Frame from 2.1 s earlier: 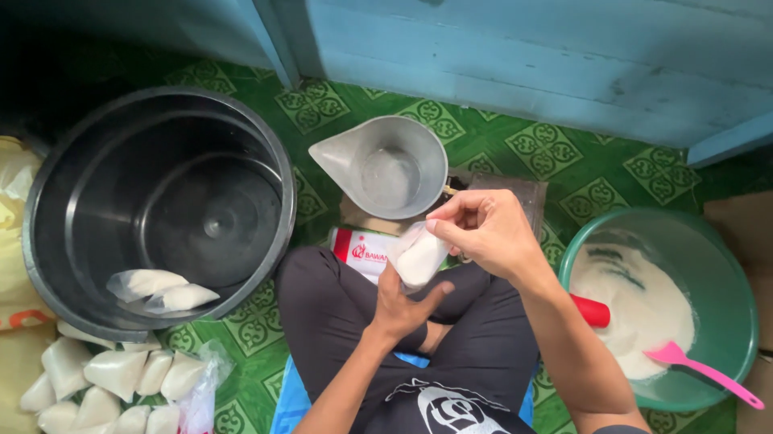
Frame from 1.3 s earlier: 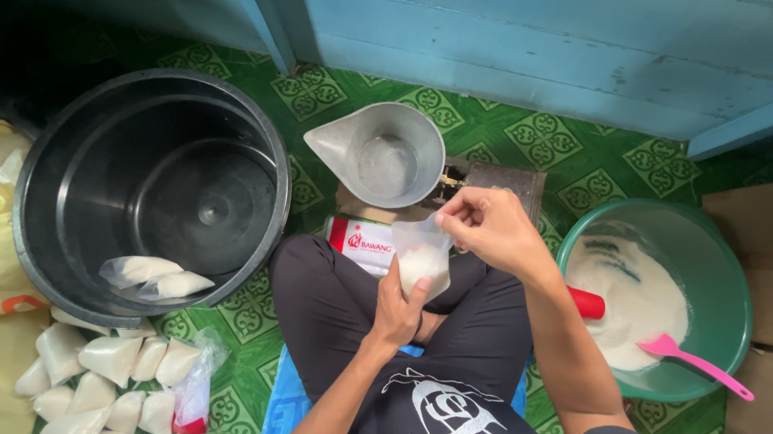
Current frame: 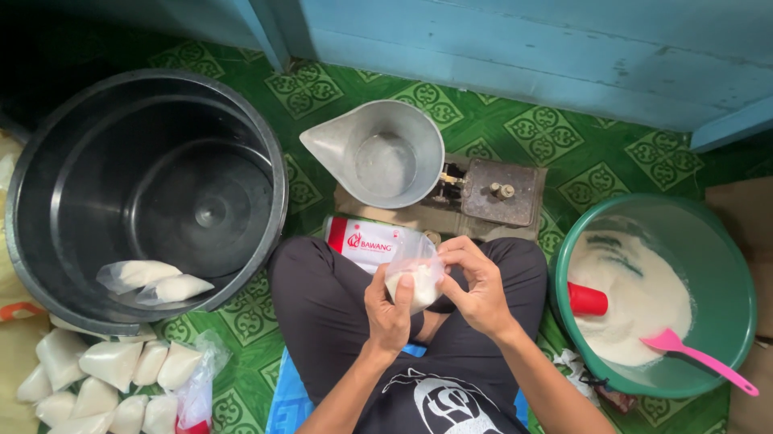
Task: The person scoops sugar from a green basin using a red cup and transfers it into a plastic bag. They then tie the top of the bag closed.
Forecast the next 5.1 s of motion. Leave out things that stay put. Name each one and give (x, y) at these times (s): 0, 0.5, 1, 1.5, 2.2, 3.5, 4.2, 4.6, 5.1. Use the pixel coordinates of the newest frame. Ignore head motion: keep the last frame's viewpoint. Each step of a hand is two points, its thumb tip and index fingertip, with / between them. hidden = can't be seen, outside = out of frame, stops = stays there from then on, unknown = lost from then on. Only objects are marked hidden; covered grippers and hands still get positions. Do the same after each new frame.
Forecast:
clear plastic bag of sugar: (413, 276) (414, 281) (411, 279) (409, 280) (402, 274) (414, 278) (415, 277) (408, 268) (425, 219)
left hand: (406, 277)/(411, 276) (404, 276)/(415, 274) (399, 278)/(413, 272) (372, 282)/(407, 268) (439, 290)/(408, 265) (417, 291)/(407, 246) (412, 276)/(412, 245) (415, 270)/(401, 234) (430, 261)/(419, 244)
right hand: (431, 274)/(433, 267) (430, 276)/(435, 277) (430, 274)/(431, 274) (460, 265)/(454, 226) (425, 256)/(424, 263) (437, 285)/(421, 269) (422, 267)/(424, 252) (425, 245)/(417, 244) (441, 205)/(435, 199)

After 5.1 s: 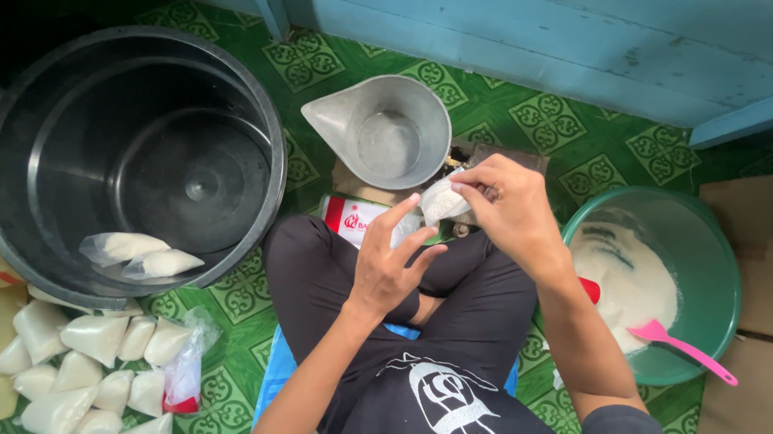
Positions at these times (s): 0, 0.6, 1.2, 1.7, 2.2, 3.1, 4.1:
clear plastic bag of sugar: (442, 201) (438, 182) (418, 148) (420, 149) (425, 150) (423, 150) (435, 153)
left hand: (445, 246)/(435, 227) (433, 201)/(423, 204) (416, 166)/(414, 168) (419, 170)/(419, 172) (427, 174)/(427, 174) (426, 165)/(420, 164) (448, 282)/(436, 271)
right hand: (460, 188)/(454, 181) (455, 160)/(448, 153) (423, 129)/(421, 121) (427, 134)/(423, 127) (434, 143)/(431, 124) (443, 146)/(440, 138) (528, 174)/(521, 187)

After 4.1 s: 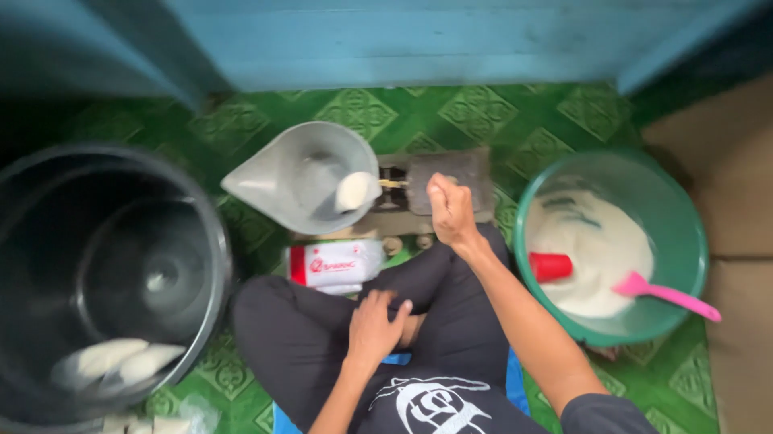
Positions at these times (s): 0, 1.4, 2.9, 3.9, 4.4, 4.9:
red plastic cup: (550, 266) (579, 243) (609, 233) (591, 215) (481, 182) (380, 165)
left hand: (407, 306)/(395, 297) (520, 367)/(488, 323) (522, 364)/(487, 324) (502, 375)/(487, 326) (399, 353)/(376, 309) (330, 370)/(264, 356)
right hand: (436, 188)/(435, 202) (558, 256)/(596, 235) (617, 239)/(616, 234) (605, 219)/(595, 210) (487, 183)/(492, 163) (380, 180)/(407, 138)

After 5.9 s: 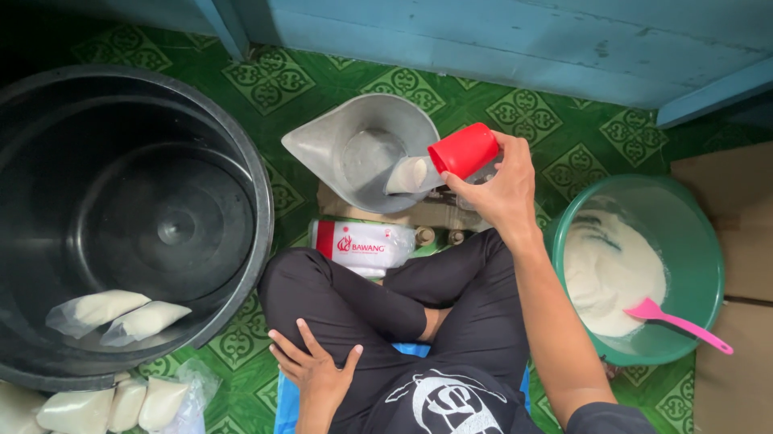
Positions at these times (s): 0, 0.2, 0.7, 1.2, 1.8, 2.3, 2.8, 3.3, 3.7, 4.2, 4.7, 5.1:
right hand: (446, 177)/(487, 136) (445, 179)/(487, 138) (442, 179)/(486, 140) (442, 174)/(487, 141) (436, 179)/(481, 143) (433, 180)/(480, 145) (444, 175)/(489, 149) (434, 179)/(483, 147) (434, 180)/(482, 148) (445, 171)/(488, 153) (436, 179)/(485, 150) (432, 178)/(482, 150)

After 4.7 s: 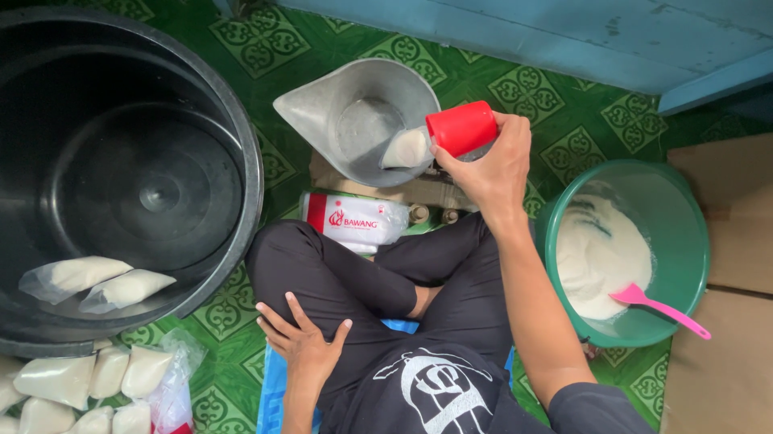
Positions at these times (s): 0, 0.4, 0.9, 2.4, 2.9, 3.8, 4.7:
right hand: (436, 149)/(490, 120) (432, 149)/(487, 120) (428, 151)/(483, 120) (431, 148)/(488, 120) (439, 142)/(490, 125) (444, 157)/(481, 104) (441, 159)/(479, 107)

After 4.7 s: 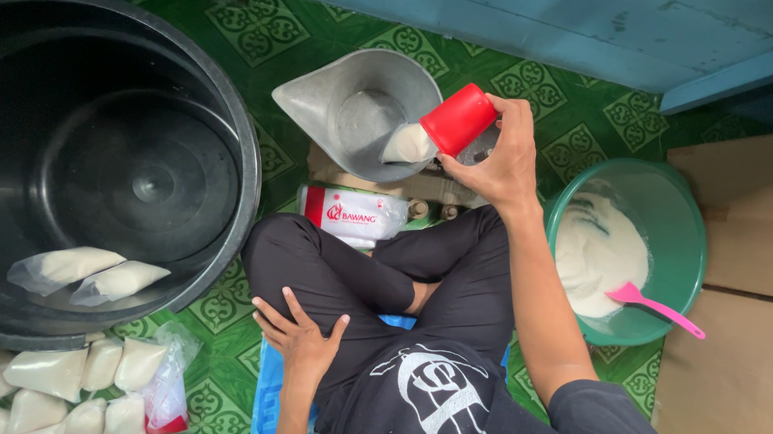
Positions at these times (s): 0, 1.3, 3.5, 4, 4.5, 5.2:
red plastic cup: (459, 118) (465, 118) (558, 241) (578, 239) stops
right hand: (445, 154)/(487, 101) (450, 148)/(493, 103) (603, 245)/(611, 242) (632, 237)/(629, 239) (571, 213)/(617, 187) (456, 151)/(468, 125)

